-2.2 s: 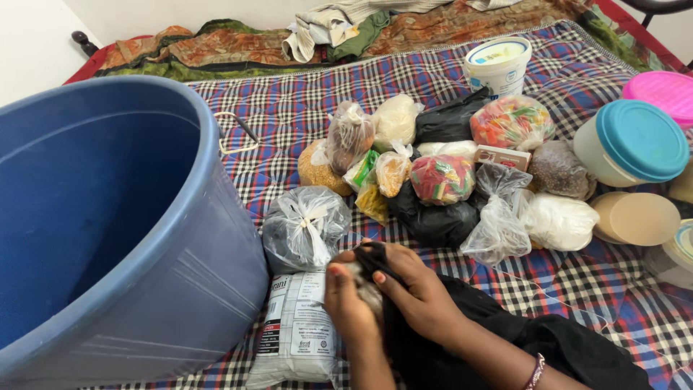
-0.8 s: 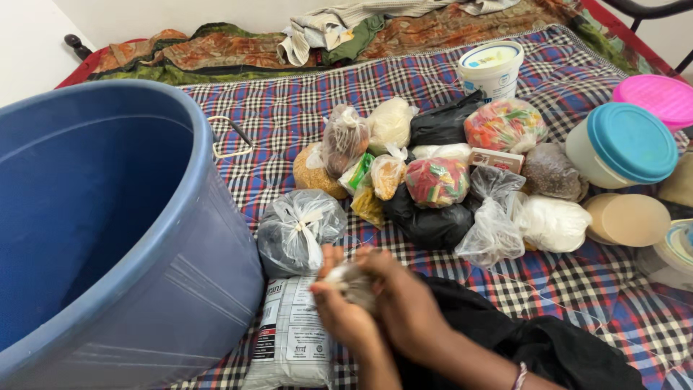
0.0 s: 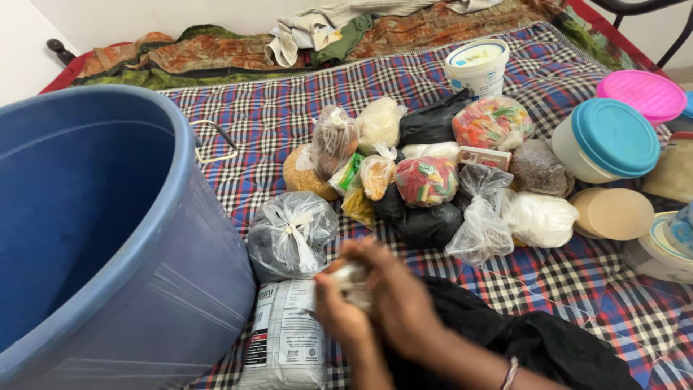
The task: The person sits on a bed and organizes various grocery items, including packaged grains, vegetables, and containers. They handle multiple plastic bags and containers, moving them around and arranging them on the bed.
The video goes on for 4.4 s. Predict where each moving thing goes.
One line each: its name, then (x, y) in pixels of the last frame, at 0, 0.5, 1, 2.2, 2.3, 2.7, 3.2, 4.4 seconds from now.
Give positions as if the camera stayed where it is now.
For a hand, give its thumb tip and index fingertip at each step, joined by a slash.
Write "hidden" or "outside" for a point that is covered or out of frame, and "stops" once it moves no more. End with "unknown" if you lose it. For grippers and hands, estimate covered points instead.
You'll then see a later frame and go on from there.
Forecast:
small knotted bag of brown spice: (355, 286) (367, 286) (336, 290) (357, 262) (351, 276) (351, 281) (359, 283) (282, 276)
black cloth: (493, 336) (490, 341) (493, 333) (484, 348) (487, 343) (474, 347) (479, 335) (456, 345)
left hand: (317, 278)/(340, 262) (346, 272)/(368, 264) (304, 285)/(333, 271) (324, 267)/(336, 249) (327, 270)/(343, 251) (340, 280)/(344, 250) (335, 272)/(353, 251) (303, 264)/(257, 249)
right hand: (375, 271)/(358, 257) (379, 265)/(374, 227) (363, 301)/(351, 271) (364, 292)/(378, 236) (357, 311)/(366, 252) (384, 295)/(374, 241) (380, 270)/(371, 260) (438, 257)/(438, 250)

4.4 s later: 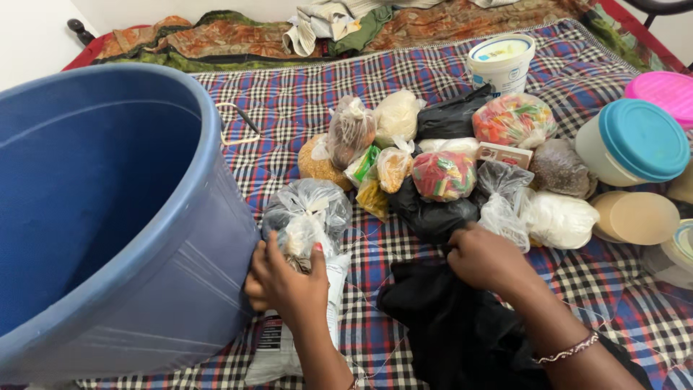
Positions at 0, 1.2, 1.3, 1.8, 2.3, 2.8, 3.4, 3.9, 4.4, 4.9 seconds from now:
small knotted bag of brown spice: (297, 262) (287, 273) stops
smaller clear bag of colorful snack tubes: (443, 175) (443, 175) (443, 175) (443, 175) (437, 174) (439, 175) (439, 172) (438, 172) (396, 247) (356, 246)
black cloth: (476, 336) (471, 327) (471, 327) (471, 327) (471, 327) (471, 327) (471, 327) (471, 327) (471, 327) (457, 324)
left hand: (317, 252)/(273, 235) (373, 249)/(366, 236) (370, 250)/(367, 238) (375, 248)/(376, 237) (376, 247)/(380, 237) (374, 248)/(380, 239) (375, 248)/(383, 240) (375, 247)/(385, 242) (356, 246)/(392, 240) (335, 250)/(333, 238)
right hand: (453, 251)/(453, 245) (433, 220)/(436, 207) (432, 222)/(435, 204) (428, 227)/(441, 197) (444, 194)/(449, 177) (443, 198)/(450, 194) (434, 206)/(446, 192) (440, 194)/(446, 192) (384, 286)/(393, 281) (446, 212)/(440, 210)

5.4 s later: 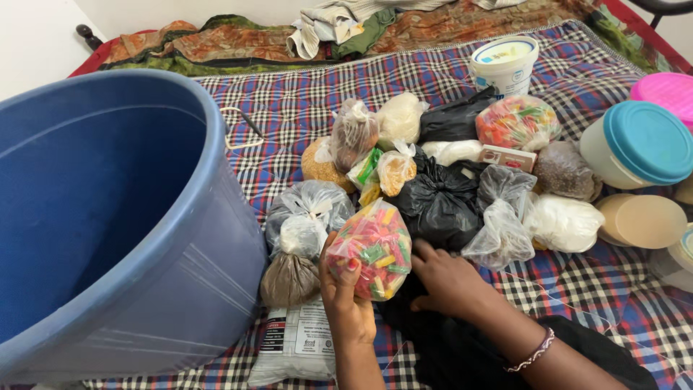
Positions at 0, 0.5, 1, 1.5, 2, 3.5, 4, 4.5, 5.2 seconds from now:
smaller clear bag of colorful snack tubes: (370, 251) (367, 257) (388, 259) (365, 259) (361, 256) (401, 276) (401, 282) (407, 284) (388, 288)
black cloth: (466, 347) (468, 322) (470, 343) (505, 331) (503, 337) (574, 386) outside (511, 384) outside
left hand: (353, 263)/(335, 235) (348, 264)/(332, 237) (397, 272)/(372, 242) (367, 258)/(344, 239) (344, 261)/(336, 243) (388, 274)/(381, 257) (392, 283)/(380, 269) (410, 297)/(377, 269) (404, 293)/(373, 267)
right hand: (420, 309)/(407, 256) (445, 228)/(445, 220) (419, 237)/(413, 209) (389, 286)/(397, 244) (371, 316)/(380, 264) (428, 253)/(423, 239) (413, 276)/(408, 250) (448, 244)/(436, 220) (403, 306)/(388, 269)

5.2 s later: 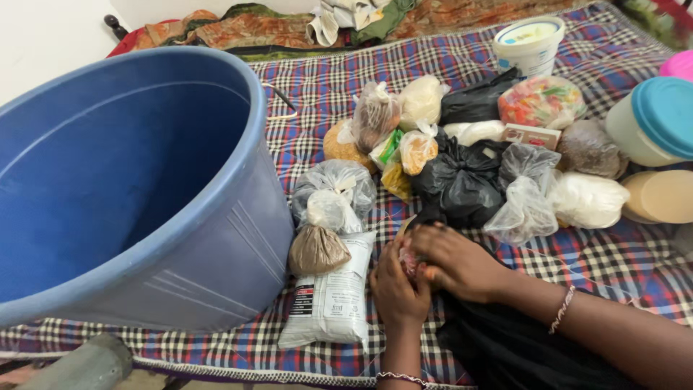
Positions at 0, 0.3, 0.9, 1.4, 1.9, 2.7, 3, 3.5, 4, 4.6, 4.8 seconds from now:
smaller clear bag of colorful snack tubes: (409, 258) (415, 249) (424, 246) (417, 252) (411, 258) (423, 258) (421, 253) (414, 247) (413, 247) (411, 253) (411, 237)
black cloth: (514, 341) (507, 339) (511, 324) (515, 335) (513, 344) (512, 331) (509, 330) (508, 329) (505, 325) (510, 328) (509, 343)
left hand: (426, 262)/(395, 238) (426, 261)/(398, 237) (426, 262)/(397, 240) (418, 260)/(394, 242) (429, 262)/(404, 238) (431, 266)/(396, 240) (446, 276)/(406, 243) (425, 260)/(391, 241) (414, 259)/(384, 244) (387, 261)/(380, 243) (389, 259)/(387, 239)
right hand: (425, 274)/(410, 240) (429, 258)/(421, 226) (448, 267)/(441, 213) (424, 292)/(403, 265) (429, 278)/(417, 235) (439, 240)/(432, 228) (441, 244)/(434, 230) (447, 252)/(439, 239) (442, 241)/(444, 229) (448, 229)/(448, 211) (421, 289)/(408, 275)

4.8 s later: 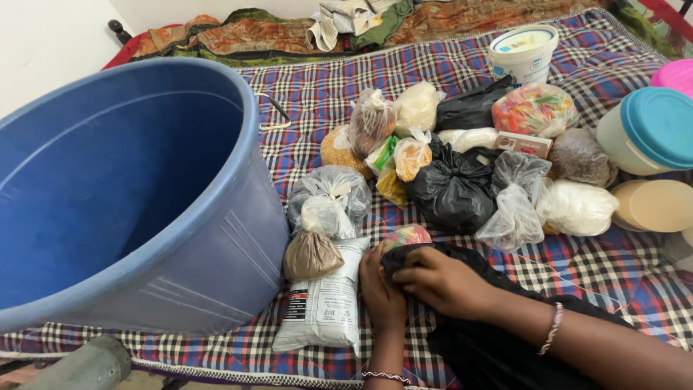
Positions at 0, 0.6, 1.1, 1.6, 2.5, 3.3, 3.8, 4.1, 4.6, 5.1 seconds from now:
smaller clear bag of colorful snack tubes: (404, 243) (403, 249) (408, 255) (403, 254) (415, 263) (414, 255) (403, 244) (409, 254) (409, 252) (422, 270)
black cloth: (498, 347) (502, 340) (498, 326) (497, 335) (501, 329) (500, 332) (499, 342) (501, 334) (504, 342) (507, 328)
left hand: (382, 264)/(381, 244) (392, 259)/(384, 242) (405, 263)/(382, 245) (422, 265)/(384, 243) (395, 260)/(387, 243) (422, 264)/(397, 238) (405, 261)/(385, 239) (402, 260)/(384, 239) (398, 261)/(379, 241) (373, 258)/(375, 245)
right hand: (413, 294)/(400, 280) (422, 260)/(420, 250) (444, 240)/(447, 230) (427, 252)/(429, 241) (436, 245)/(437, 233) (440, 240)/(435, 230) (429, 275)/(418, 256) (441, 249)/(442, 233) (445, 288)/(430, 277) (468, 220)/(467, 212)

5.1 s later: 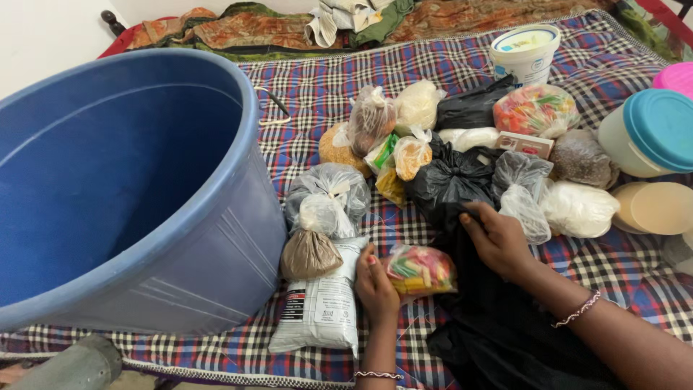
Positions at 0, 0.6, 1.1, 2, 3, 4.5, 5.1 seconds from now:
smaller clear bag of colorful snack tubes: (419, 271) (410, 250) (407, 245) (391, 239) (395, 234) (397, 241) (399, 231)
black cloth: (504, 330) (497, 336) (501, 334) (494, 338) (493, 345) stops
left hand: (370, 259)/(372, 246) (428, 268)/(387, 238) (403, 258)/(377, 240) (399, 260)/(387, 251) (400, 260)/(392, 256) (387, 259)/(380, 248) (391, 259)/(384, 250)
right hand: (466, 221)/(464, 213) (437, 250)/(414, 218) (451, 232)/(442, 207) (419, 260)/(401, 236) (420, 275)/(396, 250) (403, 296)/(386, 271) (398, 314)/(385, 258)

